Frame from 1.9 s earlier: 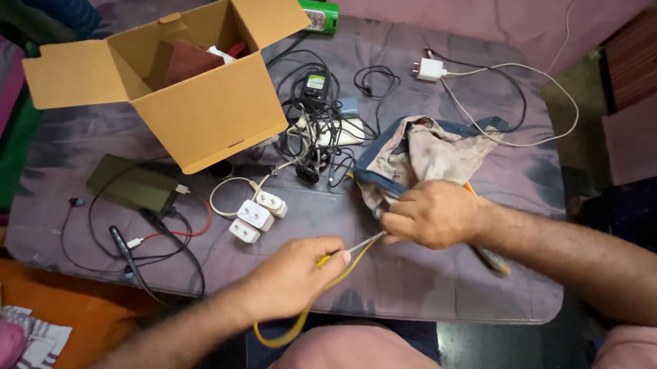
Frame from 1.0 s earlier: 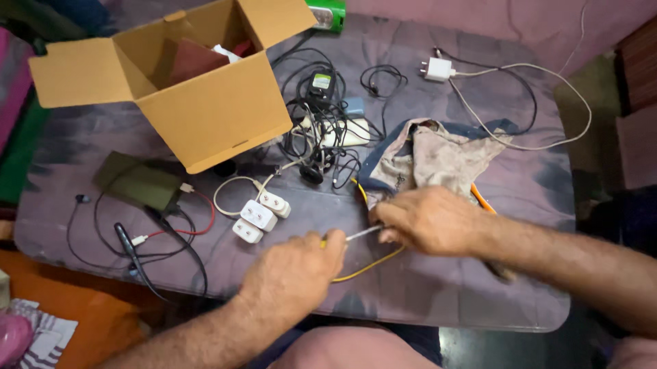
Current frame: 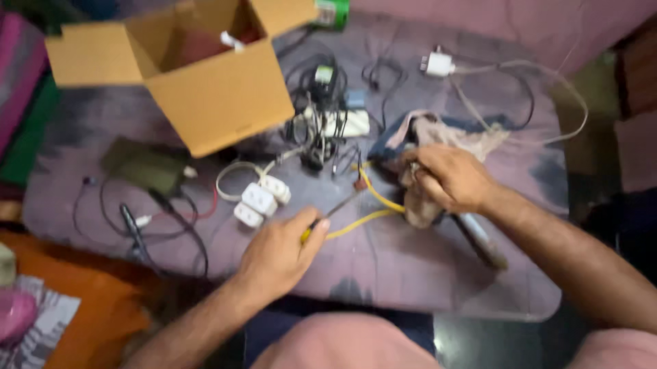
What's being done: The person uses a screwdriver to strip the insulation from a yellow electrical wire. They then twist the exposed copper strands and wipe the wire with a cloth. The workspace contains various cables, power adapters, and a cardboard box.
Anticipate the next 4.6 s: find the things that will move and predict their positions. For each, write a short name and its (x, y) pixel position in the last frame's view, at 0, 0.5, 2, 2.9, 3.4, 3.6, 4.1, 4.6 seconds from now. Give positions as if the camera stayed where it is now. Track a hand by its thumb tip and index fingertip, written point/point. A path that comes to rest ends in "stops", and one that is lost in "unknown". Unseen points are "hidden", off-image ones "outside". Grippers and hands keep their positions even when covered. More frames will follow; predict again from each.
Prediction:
yellow soldering iron with cord: (319, 222) (354, 211) (368, 206) (360, 193) (339, 206) (342, 223) (307, 239) (319, 249)
beige rag with blue trim: (436, 156) (426, 161) (428, 169) (429, 163) (444, 160) (444, 171) stops
small metal soldering tip: (377, 214) (384, 207) (391, 207) (390, 199) (373, 209) (376, 223) (364, 236) (368, 262)
small reddish-brown sandpaper piece: (360, 184) (360, 184) (360, 184) (360, 184) (360, 184) (360, 184) (360, 184) (357, 201)
left hand: (323, 233)/(312, 238) (371, 217)/(362, 209) (387, 207)/(380, 199) (379, 191)/(377, 191) (360, 203)/(359, 200) (365, 223)/(360, 217) (315, 244)/(313, 218) (325, 259)/(318, 242)
right hand: (419, 187)/(405, 169) (401, 206)/(399, 196) (402, 207)/(407, 198) (410, 207)/(416, 199) (489, 148)/(511, 136) (374, 234)/(376, 209) (373, 243)/(379, 235) (369, 204)/(367, 190)

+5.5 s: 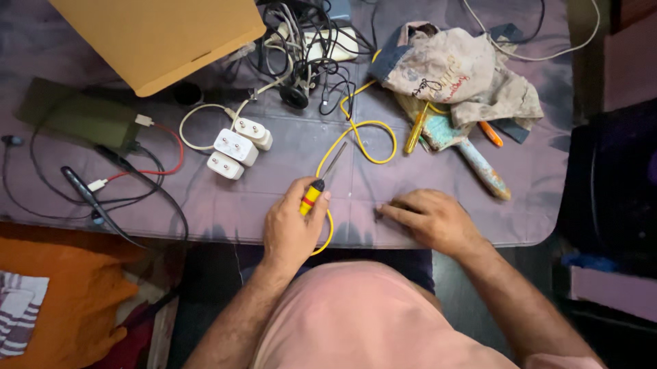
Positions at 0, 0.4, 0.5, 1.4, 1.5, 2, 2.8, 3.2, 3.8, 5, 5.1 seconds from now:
yellow soldering iron with cord: (316, 189) (314, 187) (316, 189) (309, 185) (311, 185) (309, 186) (307, 185) (308, 185) (307, 187) (303, 196) (299, 214)
small metal soldering tip: (381, 209) (377, 123) (378, 129) (371, 133) stops
small reddish-brown sandpaper piece: hidden hidden hidden (312, 154) (309, 156) (304, 161) (305, 175) (316, 160) (314, 164) (305, 196) (288, 221)
left hand: (325, 193)/(315, 180) (314, 194)/(319, 184) (316, 196)/(321, 186) (321, 193)/(317, 188) (322, 192)/(318, 188) (317, 189)/(320, 191) (317, 184)/(315, 192) (318, 188)/(313, 196) (322, 187)/(310, 190) (317, 197)/(317, 206) (312, 209)/(316, 221)
right hand: (398, 220)/(381, 205) (392, 120)/(385, 105) (395, 131)/(405, 104) (330, 172)/(315, 155) (328, 176)/(311, 158) (336, 172)/(312, 157) (334, 178)/(311, 169) (338, 159)/(319, 150) (338, 166)/(316, 158) (326, 179)/(305, 172) (318, 191)/(297, 189)

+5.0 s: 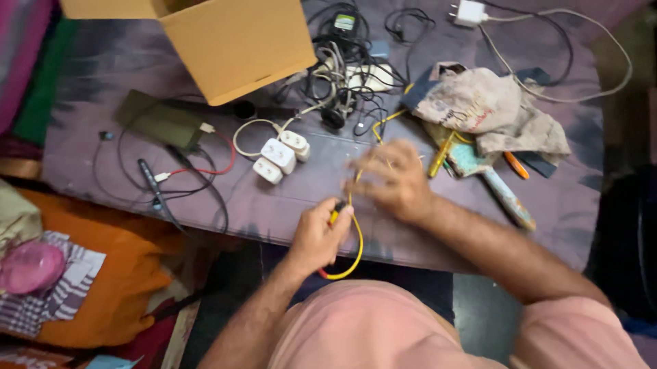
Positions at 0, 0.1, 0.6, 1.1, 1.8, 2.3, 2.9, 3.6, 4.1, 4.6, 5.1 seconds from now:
yellow soldering iron with cord: (339, 209) (334, 222) (254, 241) (206, 256) (215, 261) (251, 236) (328, 210) (298, 212) (258, 205) (235, 222) (237, 234)
small reddish-brown sandpaper piece: (349, 188) (340, 196) (246, 213) (198, 245) (206, 245) (246, 220) (331, 190) (295, 186) (249, 178) (221, 194) (231, 204)
left hand: (351, 211)/(349, 220) (346, 219)/(348, 231) (266, 237)/(261, 237) (214, 257)/(226, 255) (219, 258)/(222, 249) (259, 237)/(265, 217) (338, 209)/(343, 207) (265, 233)/(250, 217) (156, 287)/(139, 254) (193, 252)/(191, 219) (240, 227)/(241, 226)
right hand: (361, 193)/(345, 183) (354, 201)/(338, 194) (259, 216)/(256, 187) (208, 233)/(199, 227) (215, 237)/(207, 234) (251, 213)/(256, 215) (335, 187)/(346, 192) (299, 179)/(308, 183) (253, 171)/(261, 170) (223, 189)/(231, 183) (236, 199)/(244, 200)

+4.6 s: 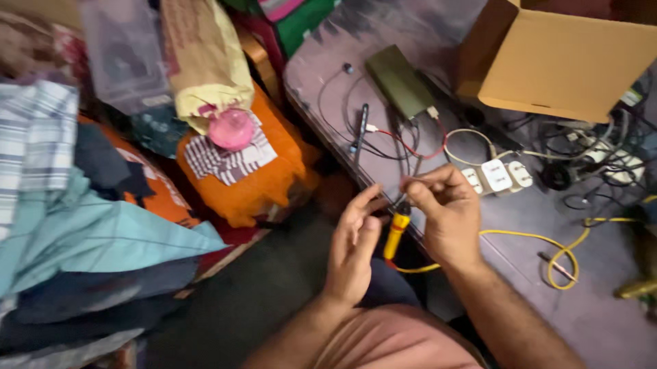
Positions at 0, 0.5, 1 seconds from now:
yellow soldering iron with cord: (400, 216) (390, 227) (416, 227)
small reddish-brown sandpaper piece: (407, 186) (401, 198) (425, 208)
left hand: (374, 222)/(379, 191) (402, 224)/(399, 223) (432, 228)/(425, 218)
right hand: (413, 184)/(421, 182) (409, 197)/(413, 202) (433, 211)/(441, 224)

